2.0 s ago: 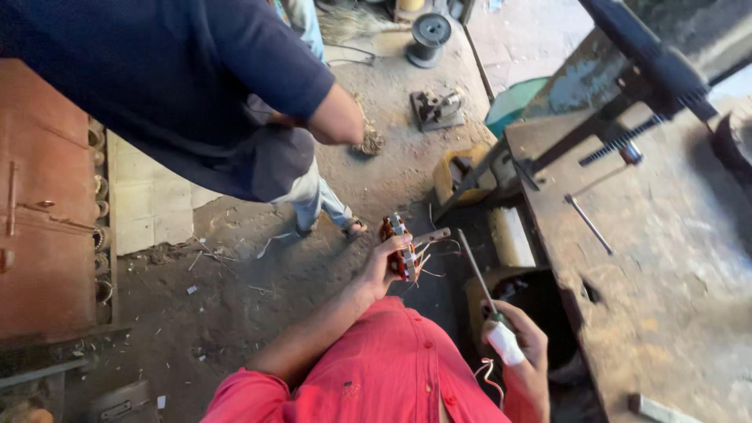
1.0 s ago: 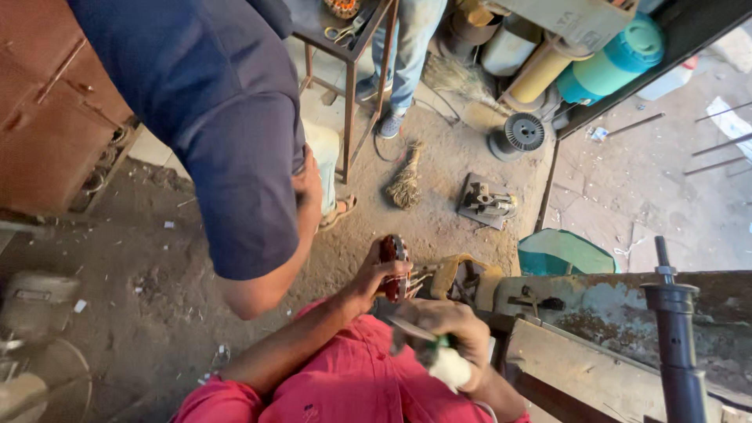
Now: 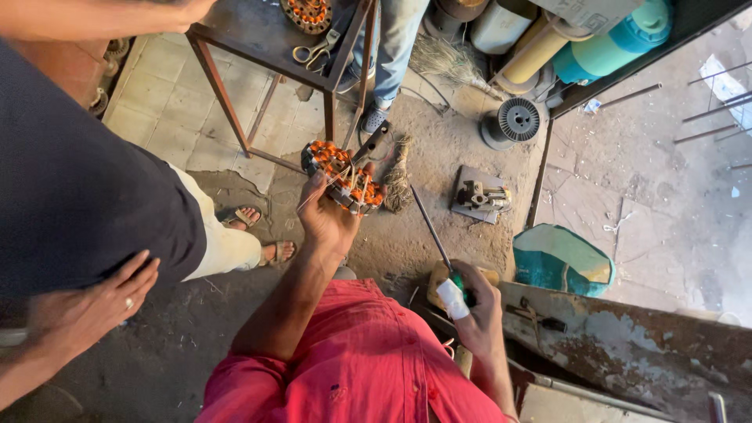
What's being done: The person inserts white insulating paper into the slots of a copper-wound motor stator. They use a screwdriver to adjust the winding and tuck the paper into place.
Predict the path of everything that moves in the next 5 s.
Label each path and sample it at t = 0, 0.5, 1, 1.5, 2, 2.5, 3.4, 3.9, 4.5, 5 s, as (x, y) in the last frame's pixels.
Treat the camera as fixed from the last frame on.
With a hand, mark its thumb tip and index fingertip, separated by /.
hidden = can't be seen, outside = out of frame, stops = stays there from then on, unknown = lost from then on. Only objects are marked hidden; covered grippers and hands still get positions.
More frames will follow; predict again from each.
large copper-wound stator with shaft: (343, 176) (306, 124) (302, 64) (319, 22) (317, 33) (313, 31) (308, 18) outside outside outside
long green-handled screwdriver: (442, 250) (368, 138) (390, 102) (389, 26) (389, 37) (382, 84) (386, 38) (372, 77) (374, 74) (383, 70)
left hand: (318, 176)/(336, 154) (301, 127)/(284, 103) (302, 58)/(280, 50) (314, 6)/(296, 14) (309, 17)/(294, 30) (308, 13)/(290, 28) outside/(289, 10) outside outside outside
right hand: (444, 290)/(452, 266) (386, 173)/(387, 149) (406, 121)/(402, 109) (411, 47)/(403, 31) (413, 56)/(403, 44) (411, 97)/(393, 79) (409, 52)/(404, 46) (391, 85)/(386, 81) (391, 81)/(388, 79) (402, 77)/(397, 74)

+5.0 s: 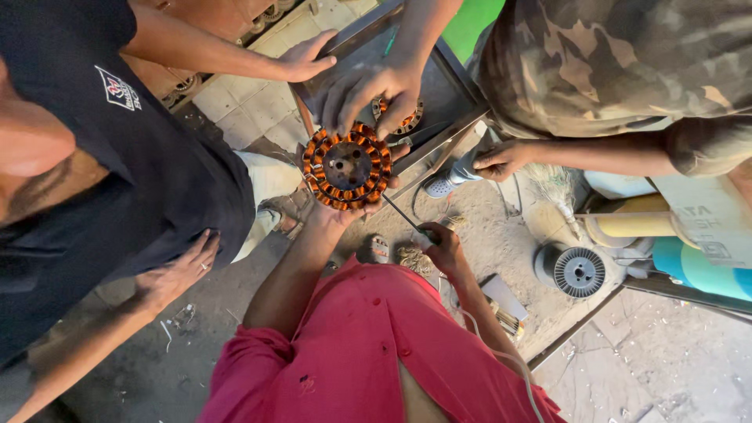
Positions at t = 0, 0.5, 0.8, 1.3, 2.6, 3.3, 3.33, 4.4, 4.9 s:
large copper-wound stator with shaft: (347, 166) (356, 164) (360, 150) (376, 140) (389, 150) (381, 153) (380, 153) (292, 141) (270, 137)
long green-handled screwdriver: (409, 220) (414, 216) (412, 207) (414, 207) (422, 208) (428, 216) (427, 216) (370, 206) (368, 182)
left hand: (323, 141)/(378, 128) (339, 139)/(387, 121) (349, 130)/(396, 116) (346, 125)/(397, 112) (348, 138)/(383, 112) (348, 159)/(379, 127) (347, 161)/(379, 128) (275, 174)/(281, 123) (243, 134)/(267, 114)
right hand: (418, 238)/(420, 229) (422, 233)/(426, 224) (418, 224)/(422, 212) (420, 222)/(423, 215) (424, 217)/(428, 210) (428, 226)/(432, 218) (428, 226)/(431, 217) (392, 231)/(387, 213) (382, 219)/(373, 204)

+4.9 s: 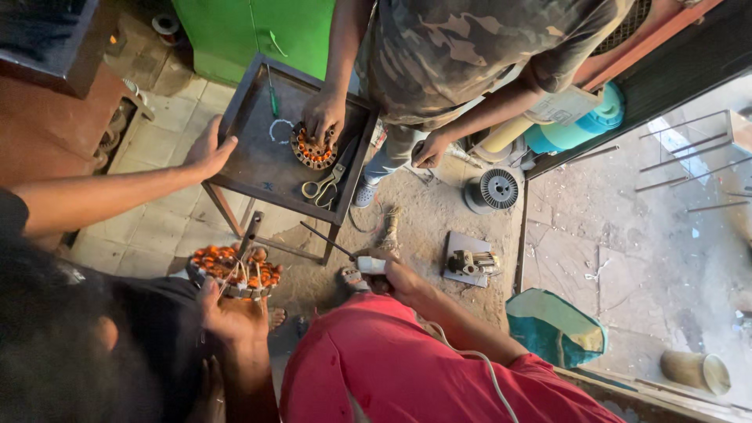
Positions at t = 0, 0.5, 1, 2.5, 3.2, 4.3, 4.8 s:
large copper-wound stator with shaft: (235, 270) (198, 275) hidden (32, 243) outside outside outside
long green-handled screwdriver: (338, 247) (311, 260) (260, 195) (159, 146) outside outside outside
small copper-wound stator with shaft: (315, 145) (315, 145) (315, 145) (315, 145) (315, 145) (315, 145) outside
left hand: (211, 285)/(216, 253) (258, 138)/(241, 97) (219, 128)/(217, 111) outside/(21, 239) outside outside unknown
right hand: (371, 268)/(355, 261) (336, 284)/(323, 276) (284, 219)/(275, 215) (193, 150)/(199, 155) outside outside outside

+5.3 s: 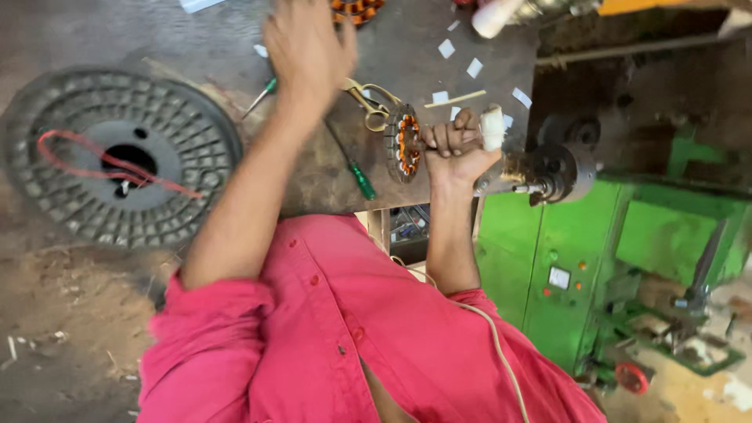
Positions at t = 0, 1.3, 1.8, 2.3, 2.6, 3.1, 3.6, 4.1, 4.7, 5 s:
long green-handled screwdriver: (349, 161) (331, 149) stops
small copper-wound stator with shaft: (404, 143) (245, 200) (272, 177) (280, 177) (281, 176) (286, 172) (298, 161) (301, 163) stops
white insulating paper piece: hidden hidden hidden (404, 165) (392, 181) (400, 203) (322, 166) (317, 162) stops
left hand: (346, 18)/outside (257, 197)/(256, 166) (283, 177)/(290, 143) (287, 184)/(291, 160) (290, 184)/(293, 161) (299, 174)/(292, 154) (303, 169)/(296, 146) (302, 175)/(301, 148) (303, 185)/(305, 153) (314, 168)/(303, 153)
right hand: (494, 122)/(464, 128) (341, 174)/(347, 160) (445, 147)/(478, 135) (371, 197)/(394, 170) (367, 230)/(386, 194) (396, 208)/(406, 199) (320, 181)/(326, 172) (320, 173)/(323, 169) (315, 179)/(322, 172) (361, 203)/(365, 193)

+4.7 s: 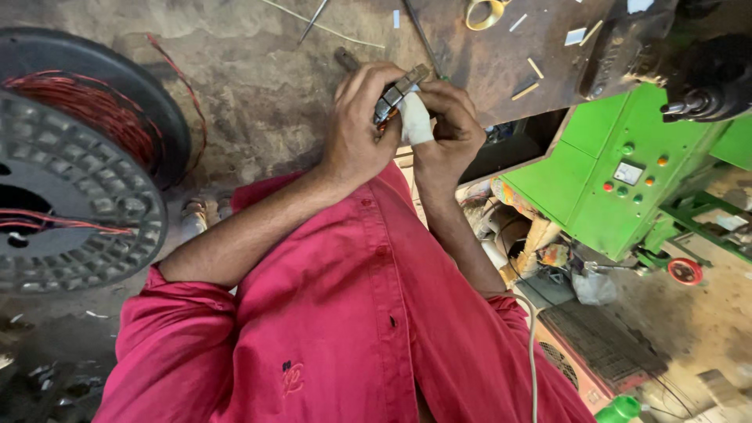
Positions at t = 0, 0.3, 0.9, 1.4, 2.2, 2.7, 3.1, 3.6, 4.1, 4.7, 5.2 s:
small copper-wound stator with shaft: (399, 94) (401, 95) (386, 98) (388, 92) (385, 87) (389, 89) (390, 85) (395, 87) (399, 91) (371, 105) hidden
white insulating paper piece: (412, 89) (413, 89) (383, 82) (389, 73) (382, 67) hidden hidden hidden hidden hidden hidden
white insulating paper piece: hidden hidden hidden (544, 6) (473, 66) (466, 76) (469, 111) (476, 107) (441, 87) hidden hidden
left hand: (393, 114)/(401, 75) (412, 95)/(399, 76) (384, 87)/(370, 74) (390, 74)/(377, 63) (380, 69)/(369, 55) (383, 71)/(368, 63) (390, 81)/(370, 52) (403, 86)/(386, 51) (399, 94)/(398, 52) (369, 105)/(356, 80) (509, 109)/(532, 78)
right hand: (410, 106)/(418, 96) (458, 128)/(462, 113) (577, 46)/(620, 21) (506, 67)/(541, 21) (453, 131)/(474, 91) (445, 128)/(473, 80) (458, 140)/(472, 115) (475, 118)/(483, 100) (439, 109)/(447, 92) (615, 0)/outside (537, 92)/(562, 82)

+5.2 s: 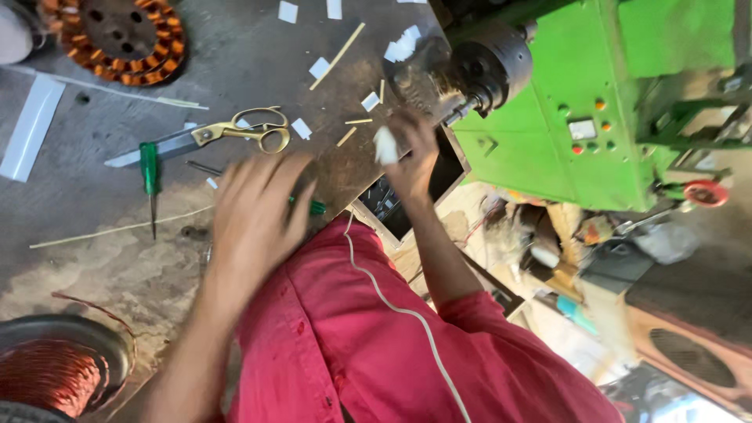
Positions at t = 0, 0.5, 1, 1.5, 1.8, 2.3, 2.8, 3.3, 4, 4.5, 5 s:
small copper-wound stator with shaft: hidden hidden hidden hidden hidden (216, 234) (216, 234) (185, 243) (137, 297) (119, 326) (121, 331)
small stack of white paper pieces: (402, 45) (394, 54) (389, 63) (320, 63) (269, 63) (156, 63) (25, 205) (25, 205) outside outside outside
left hand: (306, 188)/(301, 160) (376, 71)/(408, 42) (378, 63)/(396, 57) (380, 55)/(394, 53) (385, 55)/(391, 53) (159, 75)/(146, 47) (2, 204)/outside (210, 233)/(177, 233) (143, 290)/(106, 322) (115, 309)/(75, 340) (116, 312)/(73, 343)
right hand: (381, 137)/(392, 120) (389, 210)/(396, 198) (388, 191)/(392, 180) (384, 182)/(390, 170) (383, 181)/(388, 170) (317, 164)/(315, 151) (180, 180)/(163, 168) (101, 209)/(128, 219) (7, 223)/outside outside outside

